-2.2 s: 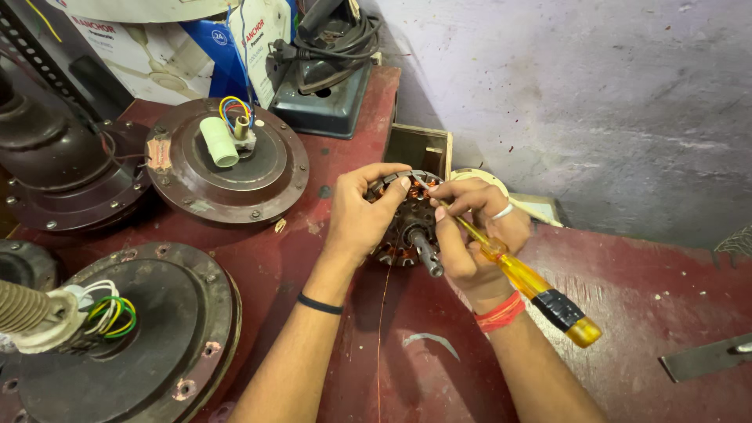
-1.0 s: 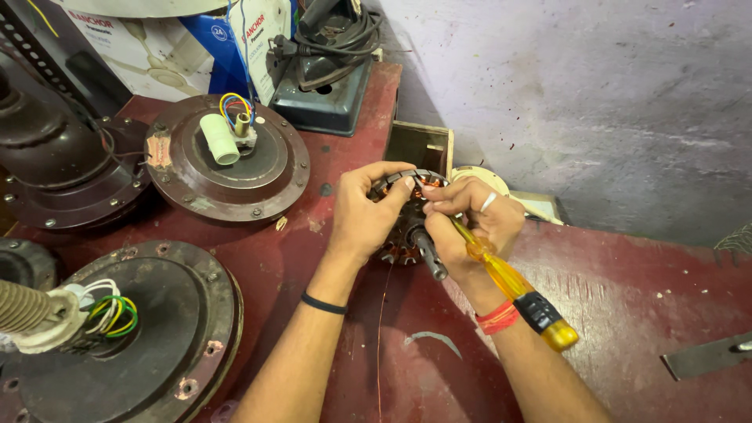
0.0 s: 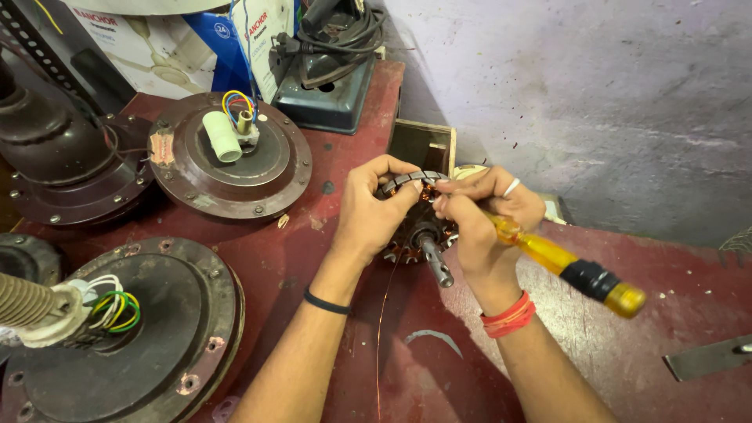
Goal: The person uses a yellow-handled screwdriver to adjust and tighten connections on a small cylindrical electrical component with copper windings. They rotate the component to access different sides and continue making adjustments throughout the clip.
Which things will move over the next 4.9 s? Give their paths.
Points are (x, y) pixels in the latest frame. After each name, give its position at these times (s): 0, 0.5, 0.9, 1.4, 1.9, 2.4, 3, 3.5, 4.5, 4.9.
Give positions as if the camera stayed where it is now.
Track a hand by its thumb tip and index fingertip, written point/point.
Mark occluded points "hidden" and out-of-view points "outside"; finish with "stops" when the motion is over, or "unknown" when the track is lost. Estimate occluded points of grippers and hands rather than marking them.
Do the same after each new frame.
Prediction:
copper-wound fan stator with steel shaft: (417, 220) (432, 214) (435, 216) (439, 219) (437, 216) (434, 216) (436, 217) (434, 217) (437, 215) (444, 216)
yellow-handled screwdriver with black tape: (515, 234) (560, 220) (573, 213) (595, 179) (560, 228) (562, 221) (552, 224) (539, 239) (500, 249) (554, 234)
left hand: (416, 185)/(418, 177) (426, 199)/(432, 168) (435, 198)/(435, 174) (443, 204)/(446, 180) (442, 187)/(439, 174) (439, 182)/(435, 172) (442, 188)/(436, 175) (441, 192)/(437, 175) (425, 173)/(434, 167) (437, 177)/(444, 170)
right hand: (456, 194)/(454, 195) (497, 187)/(497, 195) (503, 182)/(498, 190) (515, 170)/(523, 184) (496, 191)/(497, 204) (493, 194)/(499, 202) (488, 193)/(487, 201) (482, 195)/(483, 206) (461, 197)/(467, 200) (503, 186)/(507, 194)

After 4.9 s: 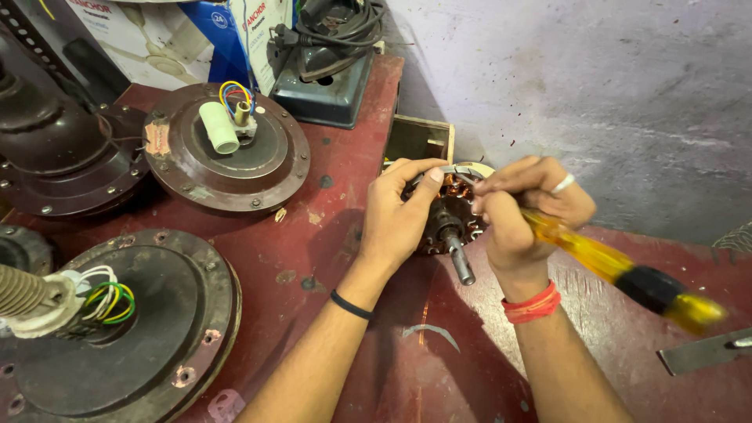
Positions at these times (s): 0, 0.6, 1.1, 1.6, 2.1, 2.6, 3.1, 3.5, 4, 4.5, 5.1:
copper-wound fan stator with steel shaft: (442, 211) (447, 212) (450, 216) (447, 215) (447, 212) (455, 217) (458, 221) (453, 212) (453, 214) (448, 215) (445, 213)
yellow-handled screwdriver with black tape: (552, 230) (610, 137) (572, 95) (581, 162) (587, 194) (562, 101) (551, 101) (583, 188) (586, 225) (613, 226) (573, 219)
left hand: (436, 173)/(443, 166) (439, 174)/(445, 167) (438, 175)/(452, 168) (431, 174)/(446, 170) (436, 173)/(444, 168) (443, 189)/(459, 176) (455, 190)/(466, 179) (441, 177)/(452, 171) (452, 183)/(449, 174) (448, 182)/(445, 171) (443, 180)/(441, 169)
right hand: (502, 182)/(506, 190) (526, 116)/(520, 116) (496, 128)/(501, 131) (504, 160)/(503, 161) (514, 176)/(511, 175) (500, 135)/(497, 143) (493, 141)/(495, 151) (509, 177)/(507, 174) (515, 196)/(515, 191) (539, 195)/(534, 189) (507, 189)/(508, 183)

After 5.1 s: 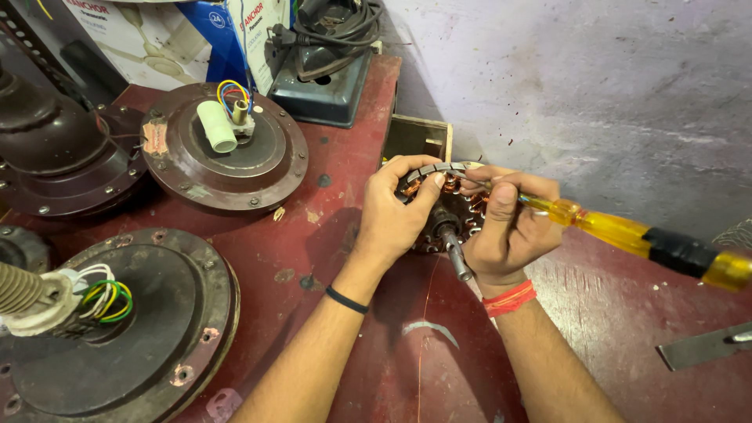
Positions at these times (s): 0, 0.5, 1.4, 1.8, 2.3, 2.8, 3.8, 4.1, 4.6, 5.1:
yellow-handled screwdriver with black tape: (569, 214) (554, 217) (524, 230) (534, 233) (517, 239) (536, 226) (600, 158) (593, 168) (614, 158) (585, 129)
left hand: (440, 176)/(438, 165) (436, 176)/(438, 161) (436, 175)/(436, 163) (434, 179)/(437, 166) (430, 177)/(436, 171) (441, 186)/(441, 168) (450, 186)/(448, 164) (448, 179)/(448, 162) (455, 195)/(448, 158) (447, 208)/(452, 168)
right hand: (503, 184)/(504, 179) (490, 186)/(492, 184) (470, 191)/(470, 190) (478, 192)/(478, 191) (465, 192)/(464, 194) (480, 187)/(480, 188) (536, 150)/(532, 164) (529, 157)/(528, 170) (550, 139)/(546, 152) (512, 139)/(510, 154)

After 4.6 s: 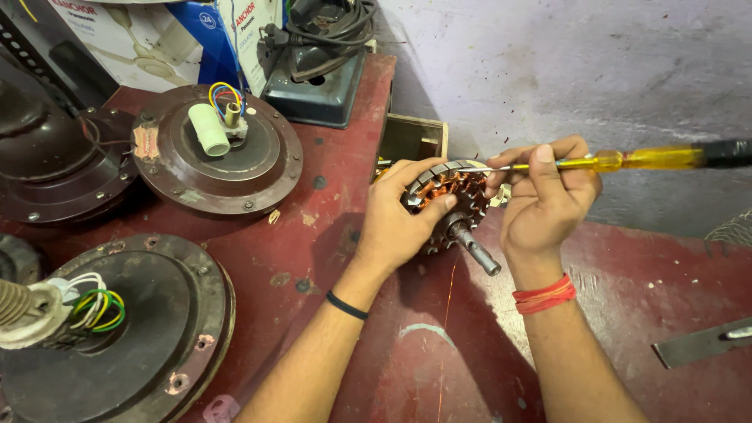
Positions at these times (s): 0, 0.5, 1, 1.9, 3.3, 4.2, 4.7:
copper-wound fan stator with steel shaft: (448, 208) (440, 218) (430, 216) (422, 210) (427, 214) stops
yellow-handled screwdriver with black tape: (611, 161) (581, 132) (567, 131) (574, 195) (549, 221) (550, 225) (555, 221)
left hand: (451, 200)/(443, 162) (443, 213)/(448, 172) (437, 206)/(437, 169) (396, 167)/(425, 160) (438, 183)/(428, 166) (435, 186)/(428, 167) (430, 183)/(427, 165)
right hand: (546, 142)/(543, 156) (507, 143)/(505, 158) (496, 143)/(493, 160) (507, 167)/(503, 176) (484, 187)/(489, 189) (482, 188)/(486, 197) (491, 185)/(495, 193)

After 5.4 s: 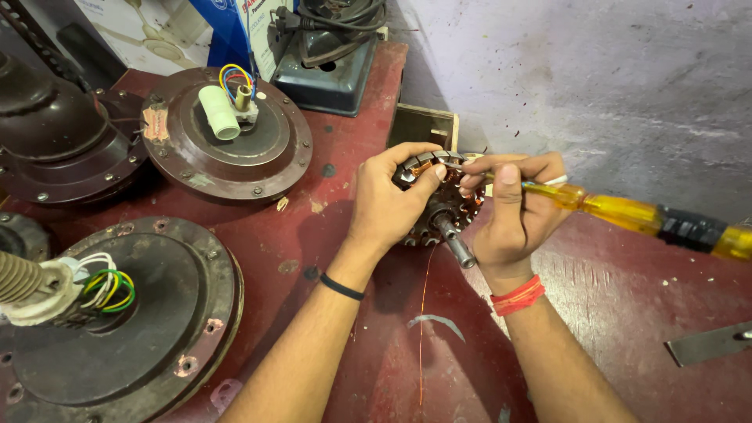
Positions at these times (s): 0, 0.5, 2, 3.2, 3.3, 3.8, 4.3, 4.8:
copper-wound fan stator with steel shaft: (438, 200) (438, 198) (437, 201) (455, 206) (455, 206) (451, 201) (448, 199) (433, 189)
yellow-handled screwdriver with black tape: (573, 197) (581, 200) hidden hidden (599, 109) hidden (668, 154) (578, 142)
left hand: (442, 168)/(438, 151) (444, 165)/(436, 149) (429, 166)/(439, 153) (463, 181)/(466, 162) (465, 182)/(467, 160) (458, 178)/(458, 152) (449, 171)/(448, 154) (389, 148)/(415, 157)
right hand: (510, 166)/(509, 173) (513, 173)/(515, 177) (495, 180)/(497, 183) (534, 120)/(534, 133) (526, 116)/(525, 132) (519, 135)/(518, 148) (571, 146)/(561, 158) (533, 157)/(520, 182)

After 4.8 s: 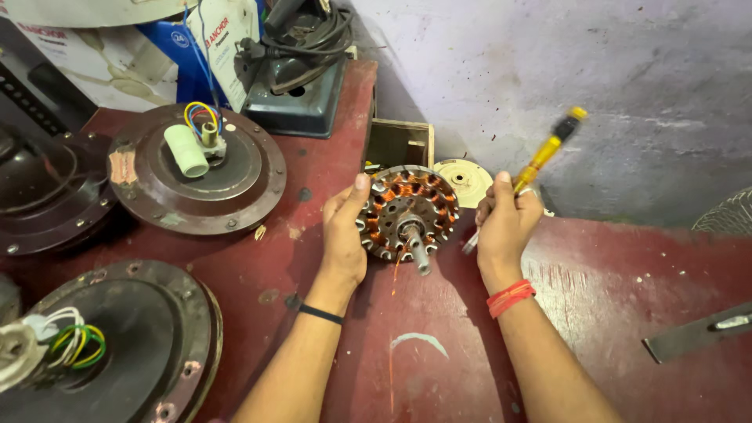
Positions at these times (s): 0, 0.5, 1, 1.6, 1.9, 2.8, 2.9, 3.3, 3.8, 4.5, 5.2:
copper-wound fan stator with steel shaft: (408, 214) (397, 205) (389, 203) (417, 205) (429, 214) (419, 235) (421, 248) (429, 342) (432, 368) (445, 314) (435, 358)
yellow-handled screwdriver with black tape: (526, 176) (484, 123) (459, 92) (527, 151) (698, 321) outside stops
left hand: (361, 179)/(388, 184) (345, 173)/(364, 179) (348, 173)/(358, 180) (370, 169)/(381, 152) (376, 205)/(381, 173) (371, 237)/(371, 206) (367, 256)/(366, 222) (370, 394)/(370, 321) (398, 401)/(402, 326) (430, 340)/(422, 290) (417, 382)/(426, 328)
right hand: (504, 173)/(494, 198) (478, 171)/(472, 187) (465, 164)/(461, 174) (479, 190)/(484, 206) (536, 279)/(548, 273) (465, 222)/(452, 211) (473, 243)/(462, 226) (489, 334)/(477, 301) (494, 370)/(473, 336) outside/(468, 371) outside/(430, 384)

